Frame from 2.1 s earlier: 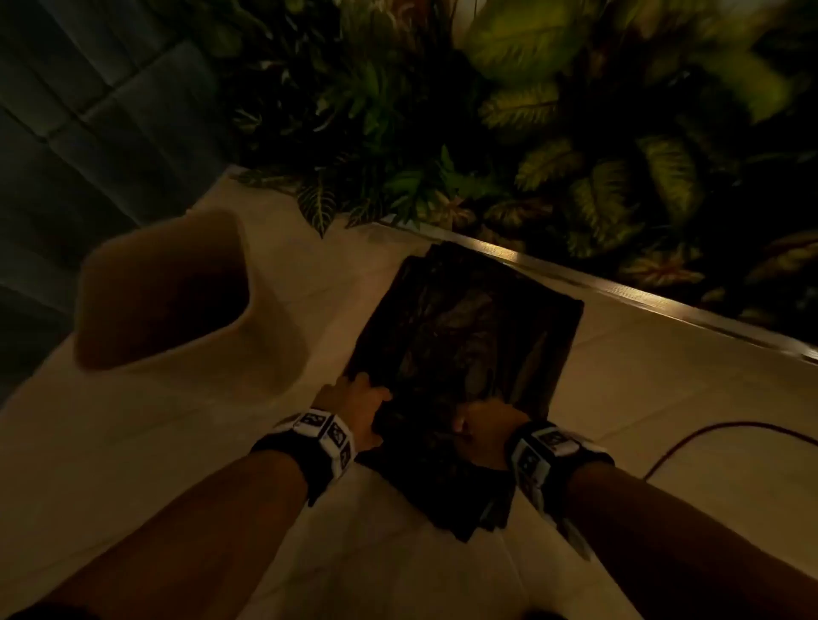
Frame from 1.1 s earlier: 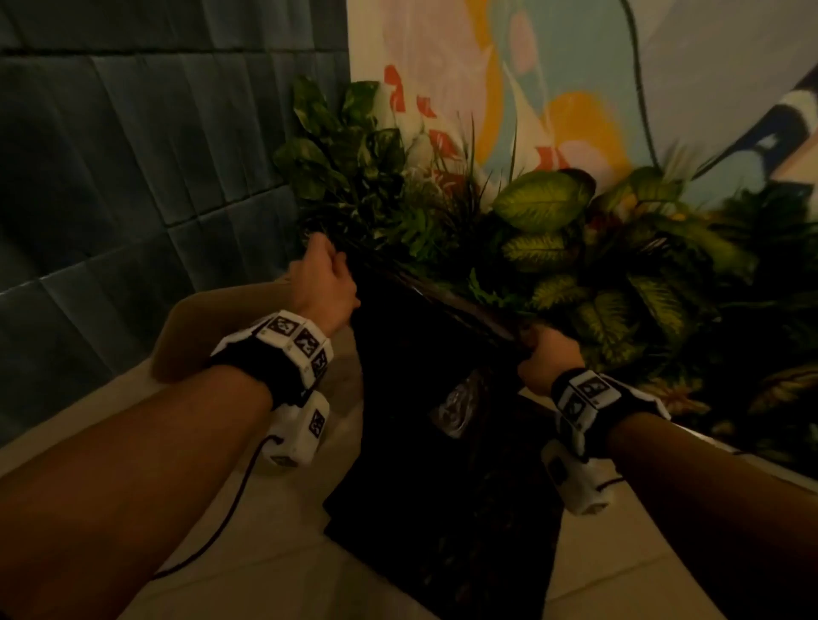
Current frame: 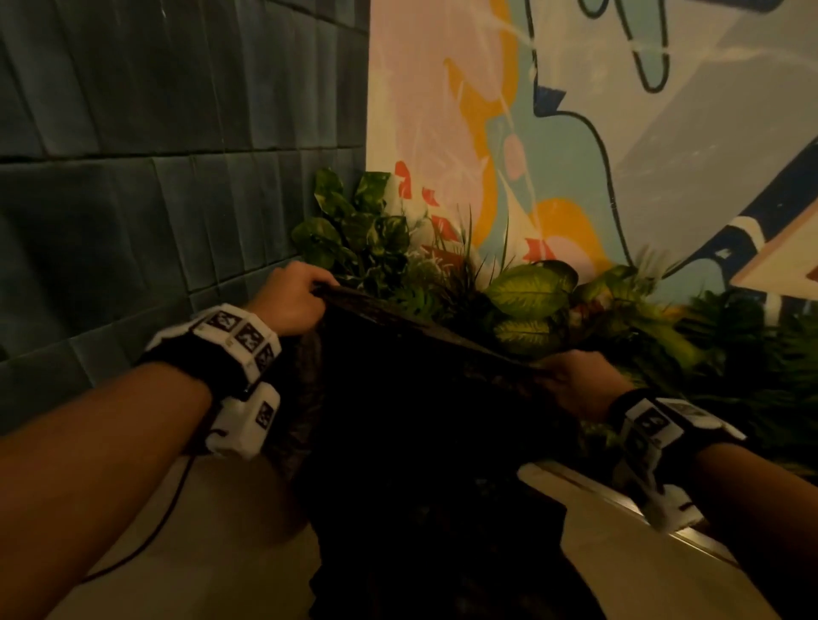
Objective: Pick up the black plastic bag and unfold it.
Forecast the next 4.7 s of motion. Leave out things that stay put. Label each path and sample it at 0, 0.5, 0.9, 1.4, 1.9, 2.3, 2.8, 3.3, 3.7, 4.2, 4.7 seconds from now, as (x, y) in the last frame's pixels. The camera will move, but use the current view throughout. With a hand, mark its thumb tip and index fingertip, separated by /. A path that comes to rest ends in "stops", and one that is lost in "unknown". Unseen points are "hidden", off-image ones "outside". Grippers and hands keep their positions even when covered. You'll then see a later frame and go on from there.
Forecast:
black plastic bag: (422, 454) (442, 434) (419, 427) (325, 421) (380, 434) (387, 456) (385, 467) (399, 474) (394, 471) (380, 485) (425, 432)
left hand: (324, 303)/(346, 301) (327, 309)/(332, 259) (379, 259)/(380, 274) (268, 203)/(269, 228) (354, 278)/(350, 300) (390, 318)/(382, 342) (411, 355)/(426, 313) (438, 369)/(422, 353) (396, 327)/(390, 334) (376, 298)/(362, 237) (460, 265)/(476, 255)
right hand: (541, 381)/(540, 383) (565, 279)/(566, 274) (501, 291)/(532, 229) (501, 506)/(506, 497) (527, 377)/(519, 374) (438, 334)/(428, 350) (443, 337)/(434, 350) (440, 338)/(435, 342) (453, 323)/(466, 333) (475, 392)/(467, 353) (515, 360)/(504, 318)

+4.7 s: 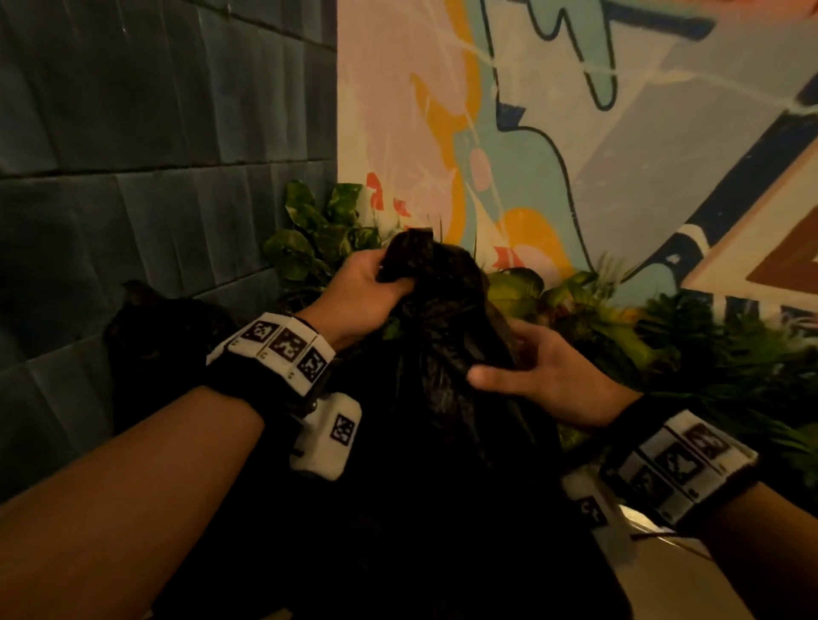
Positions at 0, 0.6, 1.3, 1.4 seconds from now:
black plastic bag: (390, 441) (431, 431) (299, 430) (266, 395)
left hand: (421, 279)/(435, 270) (442, 297)/(451, 316) (150, 396)/(133, 403) (114, 351)/(94, 356)
right hand: (470, 370)/(462, 329) (507, 323)/(480, 319) (348, 324)/(352, 337) (342, 268)/(332, 276)

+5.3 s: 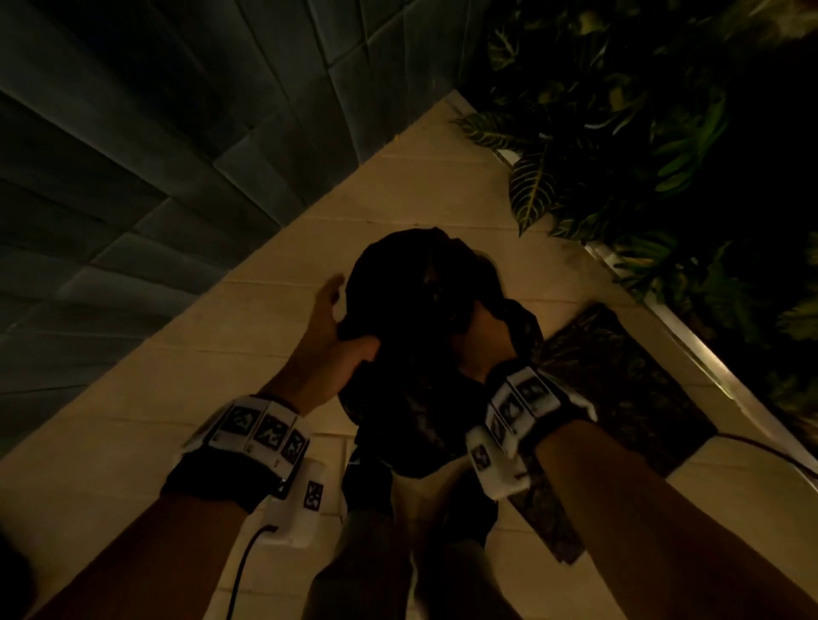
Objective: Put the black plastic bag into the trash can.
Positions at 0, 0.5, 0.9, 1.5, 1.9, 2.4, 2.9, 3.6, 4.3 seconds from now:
black plastic bag: (422, 348) (426, 351) (424, 352) (428, 358) (395, 341) (414, 347) (383, 335) (428, 331) (401, 334)
left hand: (377, 345)/(357, 280) (414, 326)/(424, 285) (400, 325)/(406, 318) (351, 326)/(366, 313) (321, 298)/(340, 295) (398, 335)/(375, 282) (268, 300)/(201, 270) (338, 242)/(329, 234) (369, 331)/(360, 291)
right hand: (454, 322)/(463, 308) (435, 332)/(444, 331) (461, 332)/(459, 325) (516, 378)/(504, 381) (415, 314)/(425, 315) (448, 367)/(458, 372) (585, 383)/(584, 370) (495, 237)/(501, 254) (502, 295)/(509, 269)

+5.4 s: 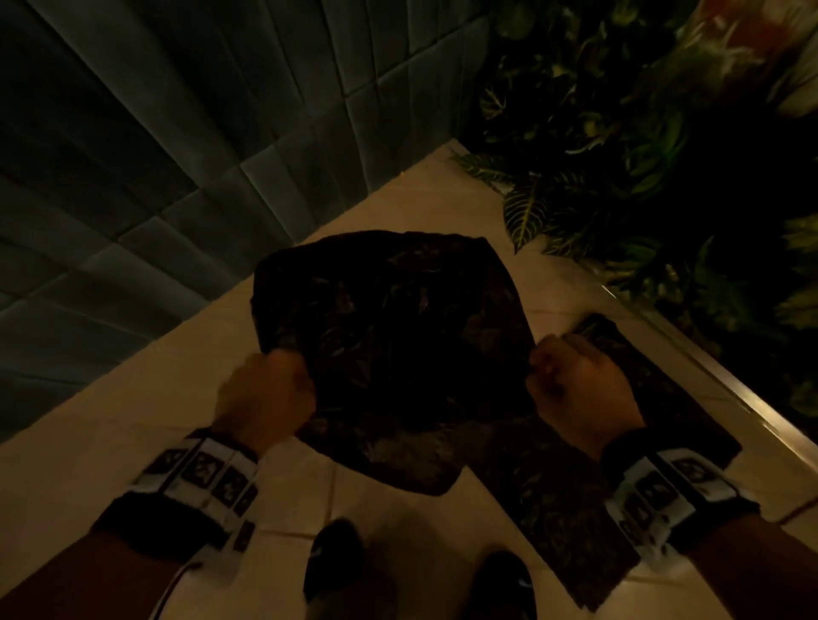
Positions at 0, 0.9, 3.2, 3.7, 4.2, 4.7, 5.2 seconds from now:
black plastic bag: (396, 352) (380, 333) (411, 323) (412, 333) (395, 343) (384, 347) (418, 331)
left hand: (304, 374)/(304, 382) (303, 291)/(318, 295) unknown
right hand: (531, 372)/(530, 362) (419, 363)/(427, 357) (427, 371)/(407, 353) (424, 376)/(416, 367) (437, 382)/(431, 346) (451, 338)/(450, 335) (465, 403)/(462, 399)

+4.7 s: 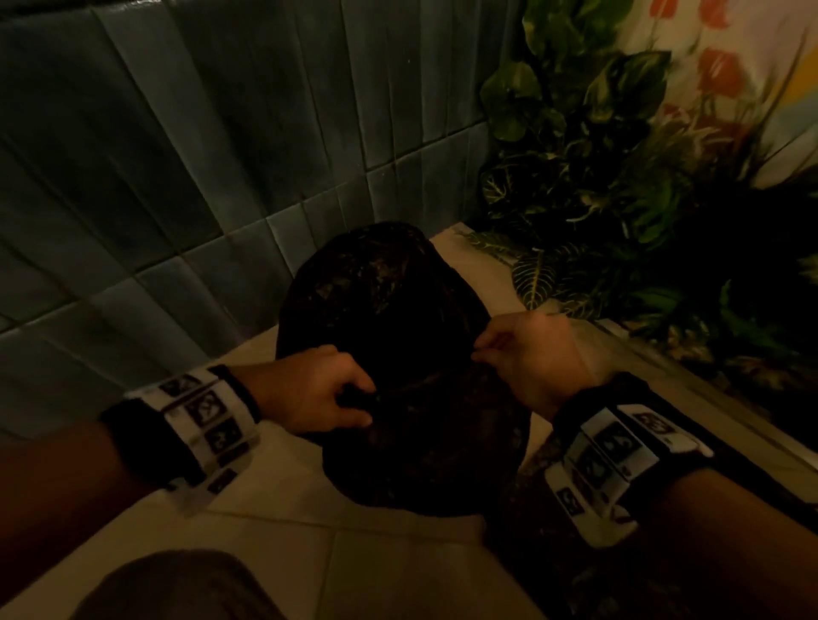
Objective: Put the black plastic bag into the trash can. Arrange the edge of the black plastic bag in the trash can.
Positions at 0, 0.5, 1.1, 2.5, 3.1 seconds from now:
black plastic bag: (403, 364) (440, 348) (423, 350) (401, 359) (378, 364)
left hand: (374, 422)/(377, 408) (410, 376)/(416, 371) (359, 382)/(360, 383) (339, 324)/(324, 317) (269, 410)/(264, 428)
right hand: (477, 353)/(476, 350) (498, 429)/(496, 424) (429, 361)/(412, 355) (463, 379)/(446, 357) (432, 377)/(431, 369)

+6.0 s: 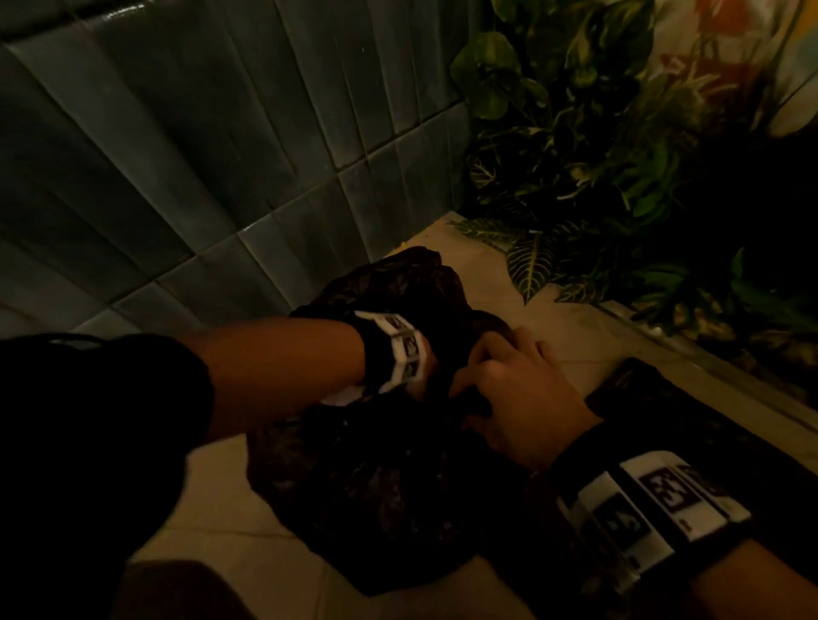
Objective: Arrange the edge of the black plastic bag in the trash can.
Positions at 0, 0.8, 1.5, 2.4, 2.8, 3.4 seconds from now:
black plastic bag: (390, 422) (372, 386) (378, 360) (370, 360) (363, 363) (368, 355)
left hand: (407, 399)/(412, 391) (288, 386)/(323, 337) (352, 415)/(368, 411) (345, 422)/(352, 396) (341, 418)/(323, 424) (333, 416)/(335, 400)
right hand: (454, 421)/(438, 387) (355, 401)/(351, 391) (423, 421)/(423, 437) (395, 424)/(387, 408) (369, 436)/(372, 414) (390, 436)/(388, 397)

